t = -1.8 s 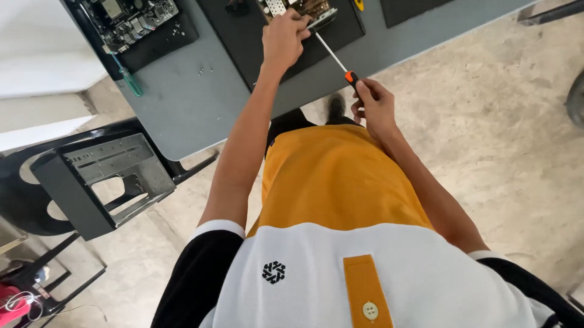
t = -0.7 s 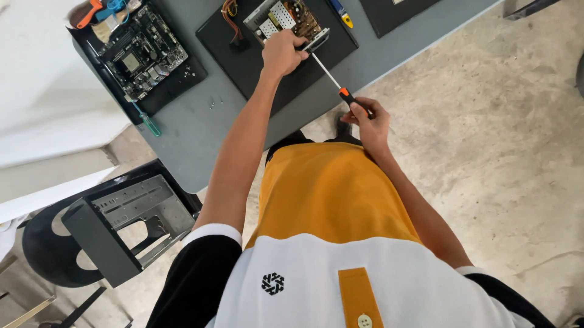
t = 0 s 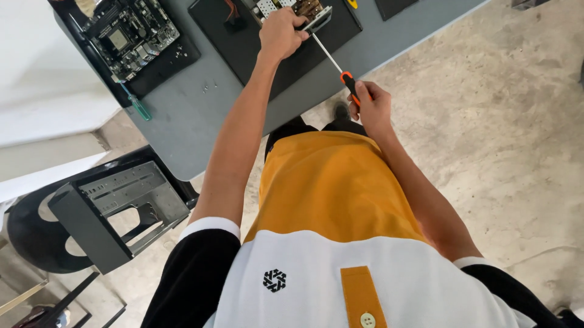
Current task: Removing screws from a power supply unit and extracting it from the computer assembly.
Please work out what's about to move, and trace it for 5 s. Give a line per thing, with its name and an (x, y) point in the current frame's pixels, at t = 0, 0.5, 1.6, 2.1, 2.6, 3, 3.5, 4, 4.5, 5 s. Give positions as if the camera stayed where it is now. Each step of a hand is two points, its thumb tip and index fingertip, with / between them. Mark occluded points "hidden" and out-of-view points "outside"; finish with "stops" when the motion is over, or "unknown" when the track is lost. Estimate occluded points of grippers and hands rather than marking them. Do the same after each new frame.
orange and black screwdriver: (344, 76) (348, 72) (345, 71) (341, 74) (342, 75) (345, 65) (341, 69) (349, 69) (348, 71) (352, 67)
left hand: (308, 29)/(305, 20) (298, 28)/(287, 29) (304, 25)/(300, 29) (296, 26)/(296, 22) (291, 29)/(289, 37) (285, 28)/(276, 27) (298, 24)/(297, 11) (306, 30)/(306, 15) (305, 29)/(307, 21) (303, 29)/(300, 30)
right hand: (359, 81)/(351, 91) (356, 84)/(354, 80) (344, 89)/(350, 69) (343, 89)/(352, 82) (341, 84)/(346, 88) (352, 77)/(356, 71) (341, 80)/(349, 69) (356, 73)/(349, 74) (355, 72)/(346, 82) (361, 64)/(354, 79)

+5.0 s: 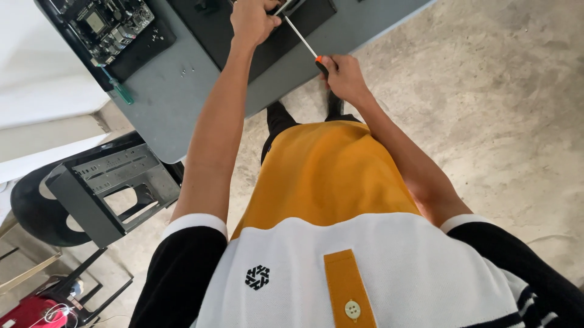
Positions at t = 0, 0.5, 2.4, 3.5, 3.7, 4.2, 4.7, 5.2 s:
orange and black screwdriver: (318, 58) (317, 59) (351, 92) (305, 98) (310, 98) (309, 102) (306, 95) (308, 92)
left hand: (273, 16)/(268, 18) (276, 16)/(278, 10) unknown
right hand: (325, 56)/(320, 71) (328, 56)/(322, 73) (346, 101)/(352, 96) (308, 106)/(304, 101) (312, 107)/(310, 96) (310, 101)/(306, 106) (305, 100)/(302, 98) (308, 95)/(306, 101)

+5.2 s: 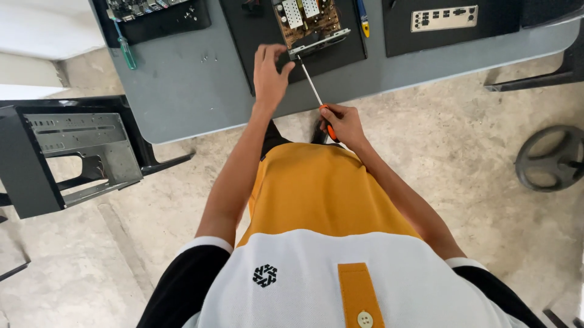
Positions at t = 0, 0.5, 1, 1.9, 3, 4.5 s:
orange and black screwdriver: (322, 106) (323, 100) (319, 98) (317, 94) (317, 95) (306, 10)
left hand: (293, 60)/(286, 51) (294, 50)/(296, 42) (294, 48)/(297, 39) (293, 48)/(297, 42) (304, 55)/(296, 40) (297, 44)/(293, 29)
right hand: (322, 108)/(317, 113) (322, 102)/(317, 107) (317, 97)/(315, 103) (309, 77)/(306, 84) (307, 75)/(304, 82) (304, 31)/(304, 11)

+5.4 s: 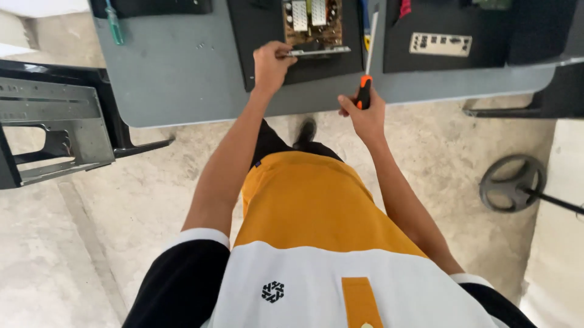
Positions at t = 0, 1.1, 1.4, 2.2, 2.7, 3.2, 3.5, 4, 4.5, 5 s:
orange and black screwdriver: (367, 77) (307, 110) (308, 113) (309, 112) (312, 110) (310, 110) (316, 109) (314, 110) stops
right hand: (340, 94)/(355, 101) (309, 119)/(304, 128) (309, 120)/(304, 130) (307, 121)/(308, 133) (307, 121)/(314, 112) (306, 118)/(307, 123) (313, 118)/(320, 110) (313, 116)/(305, 119) (315, 113)/(307, 119) (318, 111)/(307, 125)

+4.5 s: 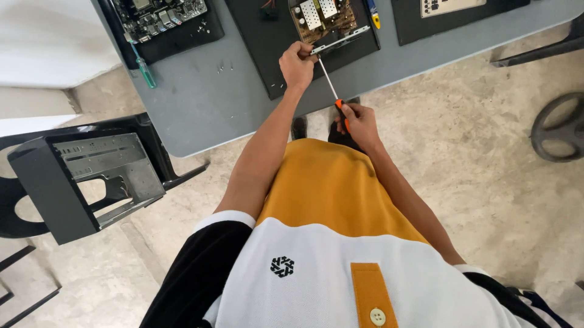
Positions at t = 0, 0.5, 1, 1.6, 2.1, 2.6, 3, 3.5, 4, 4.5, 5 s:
orange and black screwdriver: (338, 101) (340, 101) (343, 98) (343, 100) (345, 98) (334, 94) (337, 93) (409, 40) (386, 45) (357, 86) (358, 126)
left hand: (315, 53)/(313, 51) (312, 54)/(310, 55) (311, 55)/(306, 54) (312, 55)/(310, 53) (316, 53)/(319, 43) (311, 53)/(313, 51) (313, 49)/(315, 46) (308, 60)/(305, 39) (282, 85)/(283, 82) (303, 53)/(299, 47) (325, 82)/(325, 76)
right hand: (344, 103)/(337, 111) (347, 101)/(340, 117) (350, 97)/(346, 108) (343, 104)/(344, 100) (338, 98)/(346, 96) (336, 91)/(333, 105) (338, 85)/(334, 98) (384, 46)/(400, 51) (373, 53)/(380, 53) (356, 91)/(347, 88) (353, 130)/(351, 119)

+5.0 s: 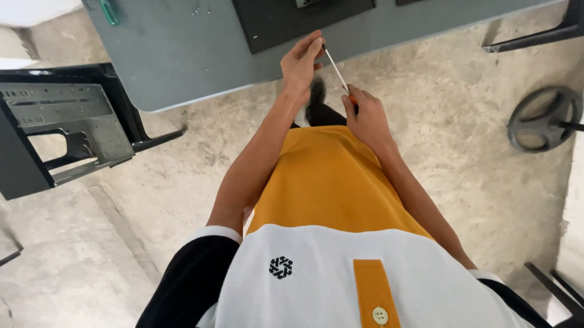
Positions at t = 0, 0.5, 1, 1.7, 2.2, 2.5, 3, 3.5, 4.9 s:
orange and black screwdriver: (349, 94) (370, 75) (374, 65) (371, 62) (374, 65) (384, 68) (415, 38) (410, 21) outside
open power supply unit: (315, 2) (315, 2) (315, 2) (315, 2) (315, 2) outside outside hidden outside
left hand: (319, 41)/(320, 34) (352, 20)/(353, 22) (354, 20)/(354, 27) (351, 17)/(352, 30) (349, 28)/(347, 39) (331, 14)/outside outside unknown
right hand: (344, 98)/(342, 86) (363, 72)/(370, 71) (371, 60)/(370, 62) (372, 53)/(365, 56) (371, 64)/(370, 63) (380, 69)/(379, 68) (414, 36)/(413, 37) (409, 19)/(408, 20) outside

